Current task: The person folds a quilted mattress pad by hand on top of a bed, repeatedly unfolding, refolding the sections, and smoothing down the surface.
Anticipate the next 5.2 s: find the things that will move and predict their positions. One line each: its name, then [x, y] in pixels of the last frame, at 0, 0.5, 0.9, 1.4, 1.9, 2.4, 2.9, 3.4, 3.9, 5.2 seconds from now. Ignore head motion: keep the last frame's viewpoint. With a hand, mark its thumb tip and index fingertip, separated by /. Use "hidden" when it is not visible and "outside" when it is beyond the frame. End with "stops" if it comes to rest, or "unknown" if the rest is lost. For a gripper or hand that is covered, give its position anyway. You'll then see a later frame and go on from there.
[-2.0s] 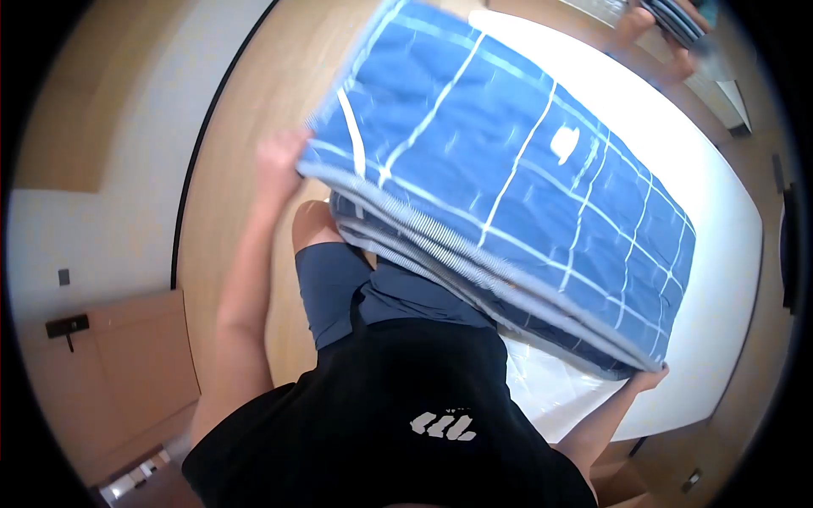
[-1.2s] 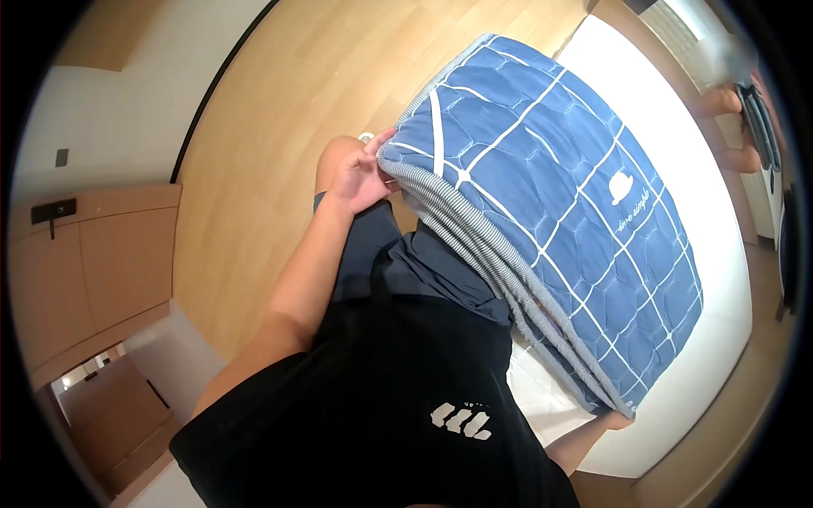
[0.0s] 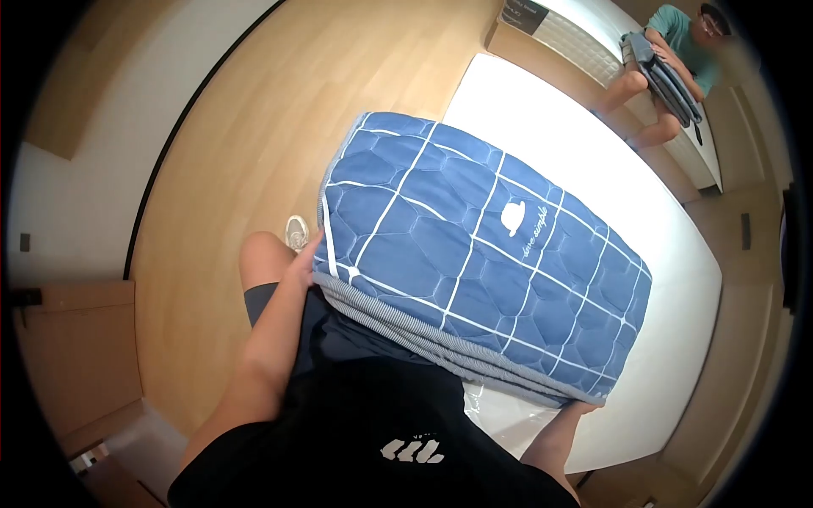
blue checked quilted mattress pad: [480, 254] [469, 254] [428, 273] [482, 245] [521, 256] [511, 273] [513, 272] [513, 252] [509, 237] [512, 274]
left hand: [324, 229]/[343, 236] [291, 213]/[295, 195] [240, 210]/[234, 195] [285, 50]/[282, 29] [387, 162]/[385, 143] [406, 182]/[405, 167] [399, 177]/[387, 176] [411, 179]/[393, 174] [403, 178]/[392, 175] [406, 181]/[404, 170]
right hand: [601, 381]/[603, 381] [607, 385]/[609, 384] [568, 402]/[569, 402] [715, 343]/[718, 338] [588, 442]/[585, 440] [563, 434]/[561, 429] [582, 435]/[595, 438] [551, 199]/[563, 191] [529, 110]/[531, 125] [579, 379]/[592, 378]

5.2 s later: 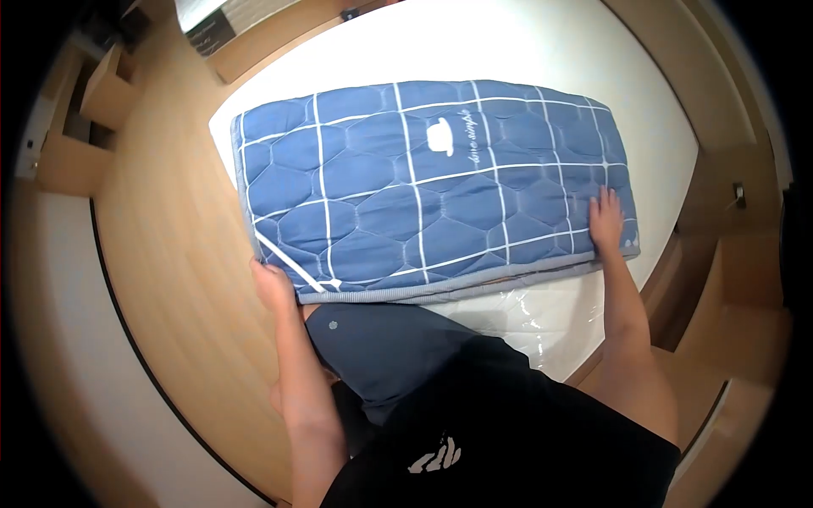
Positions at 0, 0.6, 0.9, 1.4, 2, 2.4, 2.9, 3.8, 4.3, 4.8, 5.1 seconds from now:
blue checked quilted mattress pad: [432, 190] [433, 185] [433, 185] [433, 185] [433, 185] [433, 185] [421, 175] [422, 205] [344, 180] [338, 183] [345, 176]
left hand: [266, 266]/[256, 259] [340, 214]/[314, 190] [351, 209]/[318, 187] [348, 209]/[315, 189] [348, 208]/[314, 188] [341, 226]/[309, 209] [274, 276]/[253, 293] [265, 288]/[250, 287] [268, 301]/[246, 295] [242, 312]/[223, 303] [255, 268]/[234, 270]
right hand: [585, 202]/[594, 187] [598, 209]/[611, 196] [594, 204]/[603, 185] [588, 129]/[603, 119] [588, 131]/[604, 121] [613, 200]/[624, 202] [596, 264]/[612, 235] [672, 136]/[688, 105] [293, 321]/[273, 309] [289, 340]/[277, 304] [299, 352]/[279, 319]

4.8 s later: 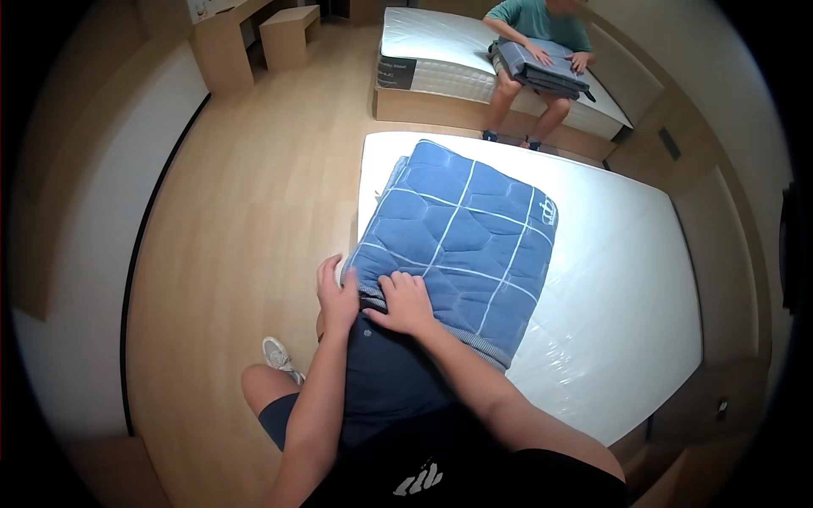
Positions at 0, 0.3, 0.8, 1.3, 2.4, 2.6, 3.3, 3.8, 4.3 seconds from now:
left hand: [352, 268]/[337, 253] [386, 249]/[359, 241] [382, 251]/[359, 247] [382, 252]/[359, 250] [459, 207]/[441, 180] [470, 271]/[446, 237] [449, 290]/[425, 254] unknown
right hand: [370, 311]/[383, 282] [381, 320]/[386, 289] [505, 239]/[523, 220] [499, 237]/[517, 219] [497, 241]/[515, 221] [497, 239]/[515, 219] [466, 323]/[486, 294] [473, 319]/[493, 288] [502, 226]/[523, 213]

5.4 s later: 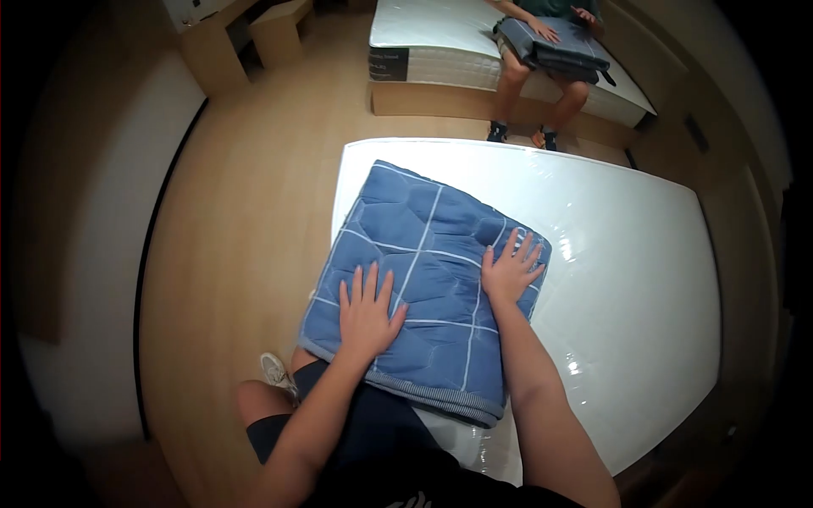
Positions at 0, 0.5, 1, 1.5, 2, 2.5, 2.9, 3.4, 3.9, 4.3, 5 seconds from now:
blue checked quilted mattress pad: [429, 287] [429, 285] [429, 286] [391, 305] [481, 307] [468, 292] [440, 300] [419, 300] [435, 298] [431, 302] [460, 319]
left hand: [403, 305]/[386, 271] [338, 321]/[309, 299] [336, 314]/[320, 306] [343, 373]/[322, 341] [311, 314]/[300, 295] [304, 290]/[290, 280] [294, 291]/[283, 283] [300, 320]/[285, 304] [304, 306]/[299, 293] [311, 306]/[309, 290] [308, 291]/[311, 286]
right hand: [491, 250]/[518, 231] [484, 296]/[506, 273] [466, 371]/[493, 348] [331, 369]/[362, 333] [656, 367]/[652, 354] [583, 424]/[592, 431] [441, 364]/[464, 339] [296, 341]/[303, 304] [320, 309]/[333, 283] [354, 301]/[368, 280] [601, 375]/[614, 353]

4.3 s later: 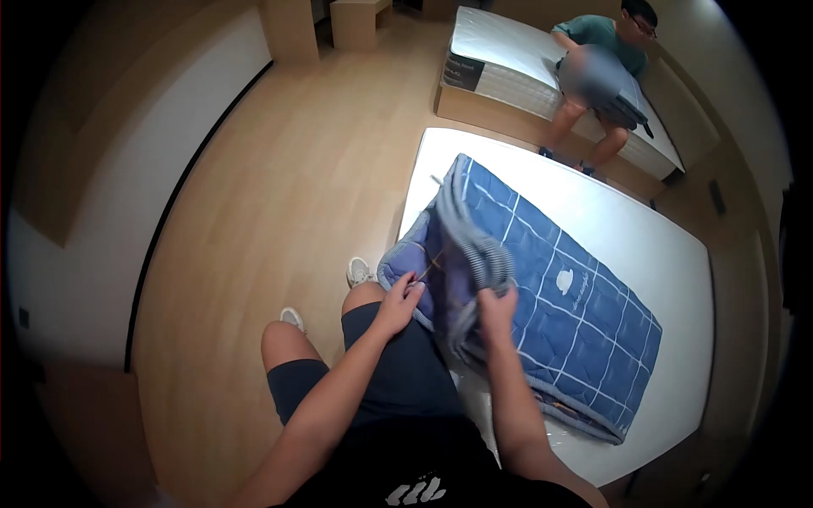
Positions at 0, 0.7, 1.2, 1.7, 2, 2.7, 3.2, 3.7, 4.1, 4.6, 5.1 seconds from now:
blue checked quilted mattress pad: [533, 298] [559, 315] [533, 336] [475, 347] [448, 365] [428, 369] [431, 363] [448, 351] [457, 352] [422, 343] [383, 355]
left hand: [426, 289]/[415, 273] [423, 273]/[417, 269] [354, 399]/[366, 379] [355, 388]/[364, 374] [362, 392]/[360, 375] [337, 376]/[341, 355] [342, 368]/[341, 353] [340, 369]/[347, 350] [300, 352]/[293, 323] [75, 320]/[67, 310] [53, 303]/[51, 293]
right hand: [486, 288]/[496, 271] [656, 365]/[662, 351] [640, 232]/[633, 205] [461, 330]/[460, 286] [400, 363]/[400, 346] [472, 353]/[477, 327] [371, 392]/[381, 359] [383, 389]/[378, 362] [618, 281]/[624, 275] [671, 416]/[673, 414] [623, 380]/[642, 370]

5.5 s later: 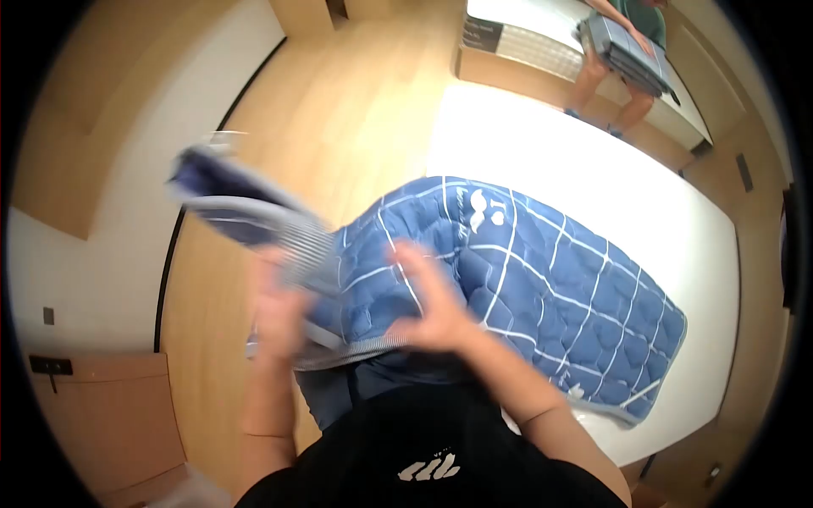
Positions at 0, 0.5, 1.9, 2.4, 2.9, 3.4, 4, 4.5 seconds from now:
blue checked quilted mattress pad: [464, 279] [450, 263] [543, 279] [508, 269] [529, 277] [528, 300] [545, 324] [509, 296]
left hand: [291, 290]/[273, 254] [232, 331]/[245, 326] [391, 222]/[392, 216] [387, 323]/[386, 307] [570, 390]/[580, 374] [417, 375]/[422, 322] [321, 359]/[298, 312] [326, 379]/[288, 326]
right hand: [397, 320]/[411, 254] [444, 308]/[437, 284] [642, 273]/[643, 269] [627, 274]/[614, 258] [590, 111]/[570, 94] [384, 356]/[387, 321] [626, 363]/[636, 350] [624, 424]/[648, 406]

